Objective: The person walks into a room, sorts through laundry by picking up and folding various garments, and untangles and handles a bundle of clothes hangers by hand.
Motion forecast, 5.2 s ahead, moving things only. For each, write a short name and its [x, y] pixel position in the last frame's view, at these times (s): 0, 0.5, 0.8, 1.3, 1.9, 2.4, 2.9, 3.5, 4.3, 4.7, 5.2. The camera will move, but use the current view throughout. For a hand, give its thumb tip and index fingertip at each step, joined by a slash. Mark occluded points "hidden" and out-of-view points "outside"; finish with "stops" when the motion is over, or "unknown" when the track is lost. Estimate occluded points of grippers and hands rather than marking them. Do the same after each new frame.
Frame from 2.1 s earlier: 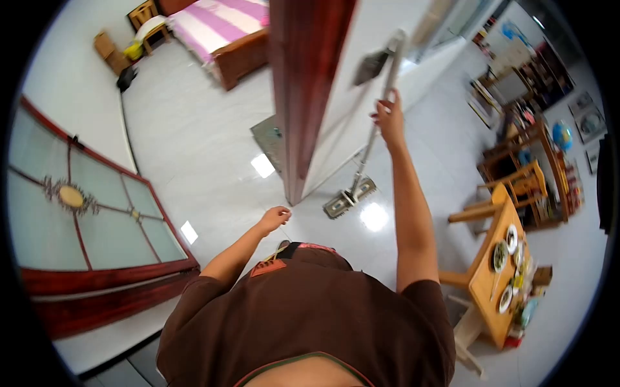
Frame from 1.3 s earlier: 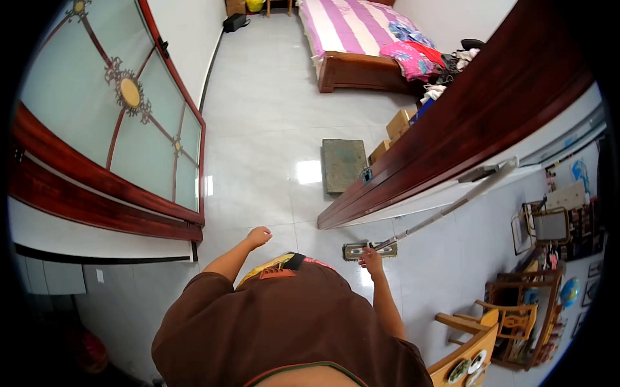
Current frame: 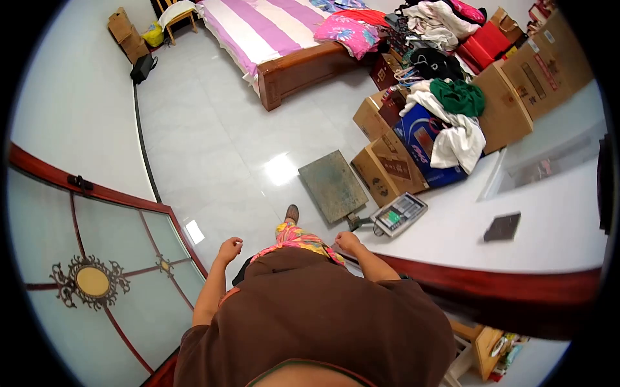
plain black garment: [444, 64] [444, 64] [444, 64] [444, 64] [444, 64] [444, 64] [444, 64] [463, 76] [455, 39] [439, 35] [434, 30]
left hand: [240, 245]/[241, 242] [222, 197]/[227, 196] [225, 160]/[230, 161] [242, 77]/[246, 79] [293, 54]/[292, 57] [336, 43]/[335, 45] [364, 37]/[364, 40] [375, 41]/[375, 43] [424, 34]/[426, 40] [435, 24]/[438, 29] [439, 19]/[442, 24]
right hand: [336, 241]/[337, 240] [317, 143]/[318, 143] [318, 137]/[319, 138] [335, 104]/[335, 108] [407, 57]/[420, 61] [426, 50]/[429, 52] [445, 66]/[456, 66] [468, 77]/[470, 80] [468, 42]/[468, 41] [454, 39]/[455, 40] [443, 38]/[448, 47]

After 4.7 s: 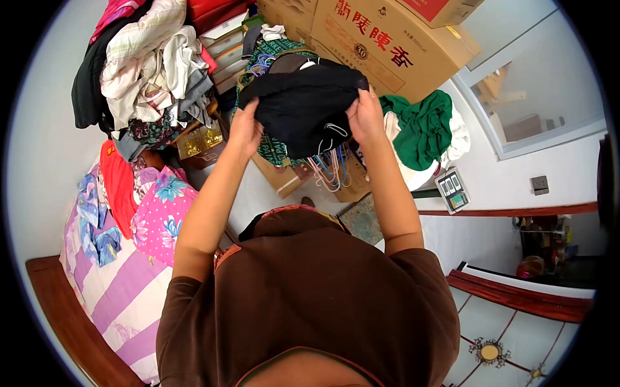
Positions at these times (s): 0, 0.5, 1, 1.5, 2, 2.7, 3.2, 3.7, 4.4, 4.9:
plain black garment: [302, 100] [278, 107] [308, 133] [287, 139] [289, 128] [294, 129] [300, 136] [297, 156] [266, 172] [210, 175]
left hand: [256, 94]/[262, 89] [248, 77]/[261, 75] [302, 120]/[299, 104] [287, 125]/[283, 129] [258, 104]/[268, 106] [221, 105]/[228, 103] [207, 106]/[215, 102] [248, 114]/[246, 108] [251, 171]/[240, 144] [210, 183]/[213, 172]
right hand: [358, 81]/[349, 74] [330, 101]/[335, 89] [324, 112]/[305, 107] [307, 131]/[297, 122] [325, 123]/[321, 115] [361, 130]/[354, 120] [382, 136]/[369, 129] [339, 149]/[333, 144] [290, 165]/[286, 147] [250, 159]/[245, 140]

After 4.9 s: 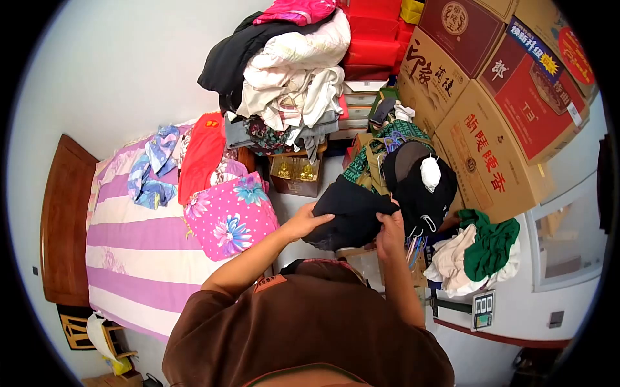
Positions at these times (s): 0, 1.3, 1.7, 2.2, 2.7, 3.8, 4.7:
plain black garment: [351, 213] [305, 6] stops
black shorts with white trim: [424, 196] [424, 196] [424, 196] [424, 196] [424, 196] [424, 196] [453, 190]
rolled white socks: [430, 173] [430, 173] [429, 168] [410, 171] [380, 192] [421, 195] hidden
left hand: [333, 217]/[336, 209] [316, 15]/[301, 13] [348, 104]/[349, 100] [376, 157]/[389, 143] [399, 159]/[417, 166] unknown
right hand: [378, 216]/[381, 200] [407, 183]/[413, 181] [422, 174]/[442, 163] [403, 173]/[422, 163] [375, 198]/[392, 186] [398, 202]/[420, 188] [466, 191]/[460, 183]

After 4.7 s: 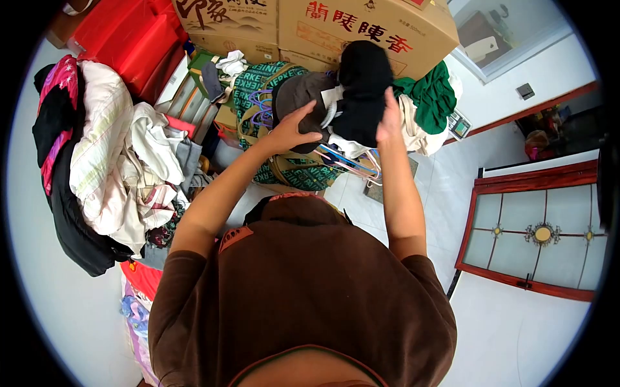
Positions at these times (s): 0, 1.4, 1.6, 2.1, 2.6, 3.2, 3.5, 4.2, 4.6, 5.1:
black shorts with white trim: [363, 92] [280, 104] [281, 103] [285, 101] [249, 80] [190, 117] [202, 145] [222, 177] [192, 150] [182, 179]
white garment: [351, 146] [351, 146] [351, 146] [351, 146] [347, 118] [308, 88] [300, 92] [295, 99] stops
left hand: [319, 138]/[316, 105] [246, 93]/[245, 88] [272, 119]/[268, 112] [276, 112]/[270, 107] [207, 69]/[208, 72] [167, 92]/[171, 91] [174, 116]/[176, 117] [193, 183]/[200, 174] [140, 159]/[133, 159] [163, 183]/[147, 182]
right hand: [383, 88]/[367, 82] [305, 175]/[299, 162] [310, 174]/[300, 157] [322, 164]/[325, 147] [361, 115]/[367, 107] [307, 123]/[302, 100] [290, 119]/[292, 104] [227, 138]/[233, 128] [224, 107]/[225, 97] [217, 139]/[218, 128]

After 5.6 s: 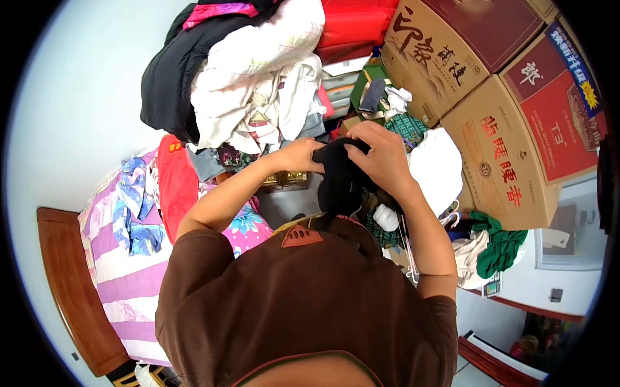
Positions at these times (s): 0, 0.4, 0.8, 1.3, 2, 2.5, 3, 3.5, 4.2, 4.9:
black shorts with white trim: [341, 174] [319, 148] [339, 134] [354, 141] [344, 168] [352, 168] [311, 11] outside outside outside
white garment: [436, 171] [436, 171] [436, 171] [436, 171] [436, 171] [436, 171] [436, 171] [436, 171] [469, 174] [449, 154]
left hand: [324, 168]/[326, 157] [313, 131]/[319, 126] [348, 174]/[362, 153] [346, 182]/[365, 154] [323, 146]/[337, 122] [328, 160]/[340, 156] outside outside [391, 142]/[392, 129] [426, 85]/[434, 90]
right hand: [354, 147]/[358, 137] [330, 182]/[335, 174] [360, 161]/[352, 155] [377, 161]/[364, 155] [354, 199]/[351, 188] [365, 187]/[363, 173] [378, 193]/[378, 176] [413, 207]/[432, 186] [496, 166]/[487, 155] [514, 156]/[501, 149]

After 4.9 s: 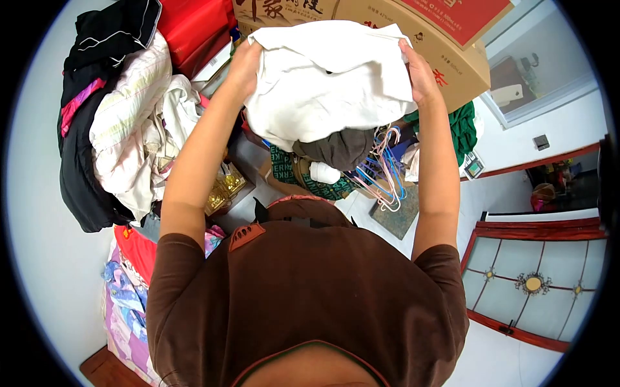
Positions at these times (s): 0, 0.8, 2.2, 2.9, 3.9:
white garment: [329, 82] [272, 86] [221, 117] [246, 141] [256, 186]
left hand: [267, 37]/[280, 34] [265, 22]/[265, 20] [216, 100]/[220, 83] [200, 133]/[204, 126] [234, 217]/[238, 183]
right hand: [402, 41]/[386, 43] [323, 74]/[317, 68] [276, 138]/[273, 130] [299, 128]/[305, 105] [276, 149]/[270, 143]

